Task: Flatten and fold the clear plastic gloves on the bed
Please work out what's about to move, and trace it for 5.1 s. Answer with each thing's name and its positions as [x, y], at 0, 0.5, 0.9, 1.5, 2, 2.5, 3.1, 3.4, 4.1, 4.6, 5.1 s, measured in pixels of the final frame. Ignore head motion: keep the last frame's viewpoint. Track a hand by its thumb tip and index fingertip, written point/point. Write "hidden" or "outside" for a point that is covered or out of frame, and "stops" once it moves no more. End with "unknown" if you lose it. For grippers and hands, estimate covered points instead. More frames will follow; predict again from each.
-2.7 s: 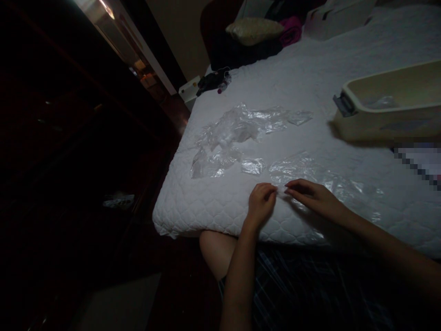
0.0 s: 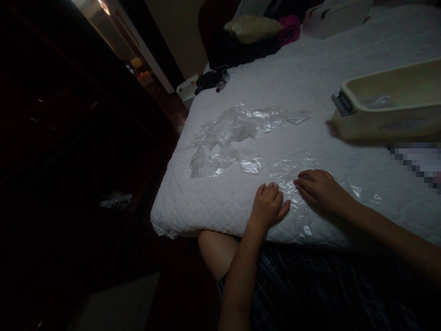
clear plastic glove: [293, 180] [293, 179] [294, 179] [300, 186] [300, 186] [298, 181] stops
left hand: [290, 202]/[284, 195] [289, 201]/[284, 195] [284, 199]/[283, 192] [284, 204]/[287, 199] [283, 204]/[286, 198] [285, 204]/[287, 198] [285, 204]/[289, 197] [286, 205]/[290, 198] [284, 204]/[288, 197] [287, 205]/[295, 197] [287, 205]/[294, 197]
right hand: [298, 187]/[293, 184] [299, 186]/[293, 185] [302, 189]/[296, 186] [313, 236]/[294, 235] [312, 229]/[296, 226] [305, 198]/[300, 196] [305, 193]/[306, 196] [304, 195]/[303, 199] [305, 181]/[302, 179] [308, 182]/[305, 176] [309, 185]/[307, 184]

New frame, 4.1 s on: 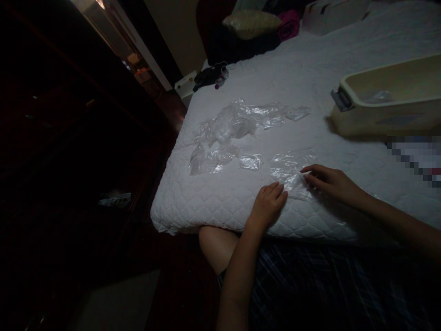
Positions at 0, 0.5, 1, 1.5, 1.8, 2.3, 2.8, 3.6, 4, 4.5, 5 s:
clear plastic glove: [294, 175] [295, 175] [295, 174] [296, 172] [296, 172] [305, 173] [308, 174] [310, 171] [306, 170] stops
left hand: [283, 199]/[287, 192] [286, 200]/[294, 192] [286, 200]/[293, 193] [286, 200]/[292, 192] [287, 201]/[290, 195] [293, 203]/[297, 197] [300, 208]/[306, 200] stops
right hand: [304, 176]/[301, 174] [307, 177]/[304, 171] [308, 180]/[306, 179] [299, 184]/[297, 186] [304, 185]/[300, 184] [349, 203]/[330, 199] [346, 208]/[326, 205] [328, 198]/[315, 194] [315, 187]/[312, 177] [311, 185]/[310, 182] [311, 184]/[301, 182]

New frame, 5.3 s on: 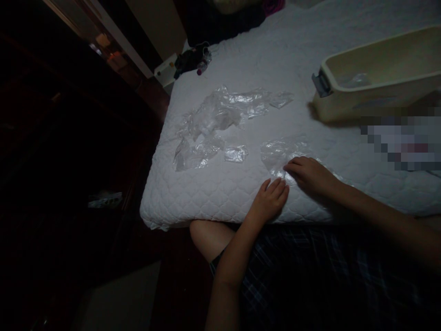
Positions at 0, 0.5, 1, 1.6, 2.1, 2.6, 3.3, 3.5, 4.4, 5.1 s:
clear plastic glove: [285, 159] [285, 159] [292, 160] [293, 160] [293, 159] [291, 159] [289, 158] [290, 157] [294, 160] [294, 161]
left hand: [283, 197]/[288, 188] [281, 197]/[288, 188] [295, 198]/[299, 189] [302, 195]/[305, 186] [299, 196]/[304, 188] [300, 197]/[307, 189] [300, 198]/[307, 189] [302, 197]/[307, 188] [309, 200]/[316, 191] [315, 201]/[318, 189]
right hand: [290, 172]/[283, 172] [292, 167]/[285, 166] [329, 178]/[319, 174] [329, 188]/[317, 184] [319, 182]/[311, 176] [313, 178]/[310, 178] [308, 177]/[295, 173] [307, 176]/[294, 173] [350, 178]/[341, 173] [340, 179]/[331, 174]

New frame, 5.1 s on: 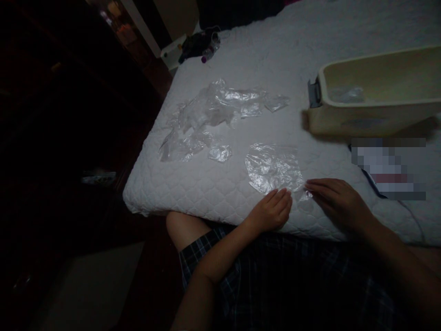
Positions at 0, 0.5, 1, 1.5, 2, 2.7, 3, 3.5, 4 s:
left hand: [285, 212]/[292, 201] [286, 212]/[292, 201] [285, 213]/[292, 201] [287, 212]/[289, 194] [286, 210]/[287, 192] [253, 180]/[254, 172] [240, 159]/[242, 159] [243, 158]/[245, 157] [245, 160]/[247, 156]
right hand: [313, 195]/[305, 188] [302, 184]/[298, 178] [293, 181]/[292, 179] [292, 181]/[291, 179] [294, 189]/[286, 183] [297, 161]/[296, 158] [287, 156]/[291, 155] stops

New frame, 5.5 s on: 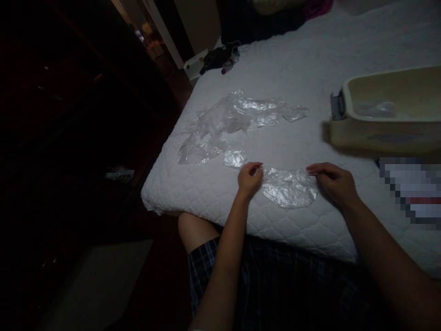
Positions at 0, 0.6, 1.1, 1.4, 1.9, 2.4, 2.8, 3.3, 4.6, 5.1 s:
clear plastic glove: [289, 187] [285, 187] [288, 188] [289, 187] [286, 187] [286, 188] [287, 190] [287, 192] [289, 204] [287, 205]
left hand: [259, 170]/[263, 165] [271, 187]/[273, 182] [269, 188]/[269, 183] [263, 182]/[264, 181] [264, 178]/[260, 182] [269, 183]/[260, 181] [266, 184]/[261, 182] [266, 187]/[261, 184] [264, 194]/[267, 193] [276, 223]/[279, 206]
right hand: [316, 174]/[310, 174] [301, 192]/[294, 180] [312, 182]/[306, 177] [320, 179]/[320, 183] [306, 181]/[309, 183] [306, 184]/[308, 183] [306, 186]/[307, 182] [308, 190]/[311, 186] [277, 227]/[278, 204] [279, 229]/[278, 207]

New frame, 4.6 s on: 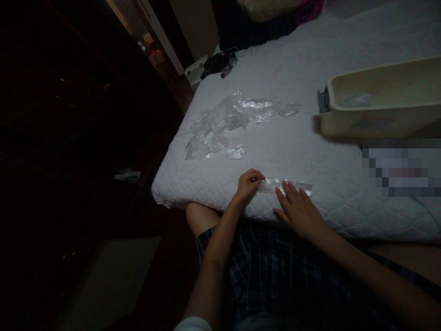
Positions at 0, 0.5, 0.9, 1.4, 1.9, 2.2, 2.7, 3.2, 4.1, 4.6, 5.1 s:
clear plastic glove: [285, 188] [284, 189] [279, 191] [278, 188] [278, 187] [277, 186] [276, 167] [272, 171] [275, 174] [276, 177] [277, 179]
left hand: [262, 181]/[265, 179] [274, 205]/[277, 190] [268, 206]/[270, 191] [268, 205]/[270, 190] [268, 205]/[269, 189] [268, 204]/[267, 188] [272, 190]/[265, 176] [266, 195]/[265, 182] [265, 182]/[271, 175] [261, 184]/[271, 176] [268, 184]/[272, 179]
right hand: [275, 208]/[275, 188] [277, 210]/[276, 192] [281, 205]/[277, 190] [278, 206]/[275, 186] [288, 199]/[288, 179] [288, 198]/[291, 176] [292, 192]/[297, 169] [284, 181]/[282, 166] [290, 183]/[285, 166] [288, 183]/[277, 175] [288, 184]/[280, 173]

